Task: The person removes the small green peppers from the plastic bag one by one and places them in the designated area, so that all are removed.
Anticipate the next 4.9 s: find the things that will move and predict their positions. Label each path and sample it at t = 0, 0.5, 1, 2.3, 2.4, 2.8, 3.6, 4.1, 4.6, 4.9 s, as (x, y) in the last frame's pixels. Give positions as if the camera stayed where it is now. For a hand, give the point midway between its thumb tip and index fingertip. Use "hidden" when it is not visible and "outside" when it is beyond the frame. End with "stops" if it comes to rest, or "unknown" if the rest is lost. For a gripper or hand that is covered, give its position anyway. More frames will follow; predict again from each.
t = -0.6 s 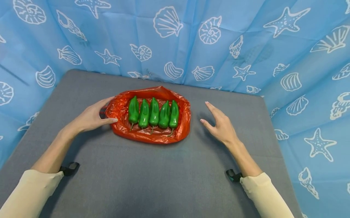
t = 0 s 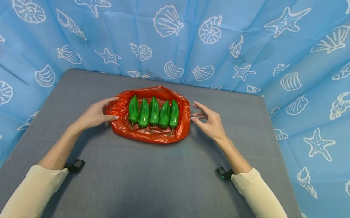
small green pepper: (174, 115) (174, 115) (174, 115) (174, 114) (174, 113) (175, 109) (192, 102) (202, 99) (207, 97) (210, 97)
right hand: (196, 111) (186, 111) (183, 112) (173, 117) (174, 117) (176, 114) (194, 106) (203, 102) (209, 100) (212, 99)

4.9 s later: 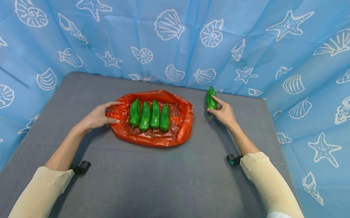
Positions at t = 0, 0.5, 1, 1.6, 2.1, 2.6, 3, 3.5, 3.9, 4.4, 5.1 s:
right hand: (213, 102) (214, 103) (214, 103) (217, 102) (214, 104) (207, 108) (201, 110) (192, 112) (183, 115) (175, 118) (168, 119)

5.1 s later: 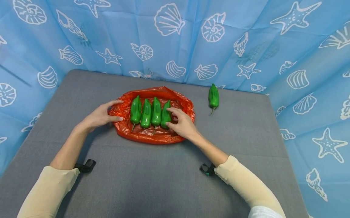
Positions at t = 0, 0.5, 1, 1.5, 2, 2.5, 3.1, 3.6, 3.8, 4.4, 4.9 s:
small green pepper: (166, 115) (167, 114) (168, 114) (171, 112) (177, 109) (184, 108) (196, 105) (208, 101) (213, 100) (222, 97) (224, 95)
right hand: (169, 116) (168, 118) (169, 117) (175, 115) (182, 111) (189, 111) (202, 109) (213, 105) (217, 103) (224, 99) (227, 98)

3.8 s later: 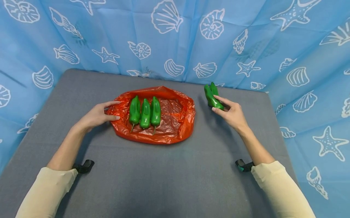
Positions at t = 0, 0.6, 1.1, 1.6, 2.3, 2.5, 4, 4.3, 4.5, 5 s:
small green pepper: (212, 99) (221, 96) (224, 94) (224, 95) (222, 96) stops
right hand: (217, 102) (223, 98) (226, 97) (227, 97) (225, 98) (225, 97) (228, 96) (224, 98) (219, 99) (205, 103)

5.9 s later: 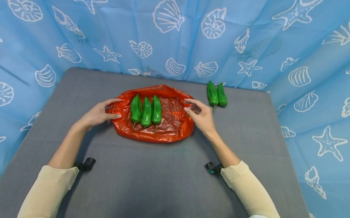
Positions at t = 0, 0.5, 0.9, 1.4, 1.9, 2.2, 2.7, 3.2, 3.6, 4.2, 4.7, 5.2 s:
small green pepper: (156, 111) (156, 111) (156, 111) (156, 111) (157, 110) (157, 110) (157, 110) (159, 108) (161, 105) (168, 102) (175, 99) (182, 97)
right hand: (189, 104) (176, 105) (167, 108) (162, 109) (159, 111) (158, 112) (158, 112) (160, 111) (163, 109) (171, 104) (178, 102) (186, 100)

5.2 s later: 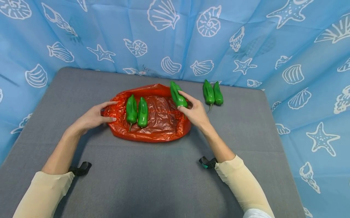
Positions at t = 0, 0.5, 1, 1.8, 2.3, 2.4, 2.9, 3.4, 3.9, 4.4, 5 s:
small green pepper: (178, 96) (188, 95) (196, 94) (211, 93) (219, 91) (222, 91) (230, 90) (231, 92) (232, 94) (229, 95) (226, 94)
right hand: (182, 99) (191, 98) (200, 98) (215, 98) (222, 96) (224, 96) (233, 95) (235, 95) (236, 96) (234, 97) (231, 97)

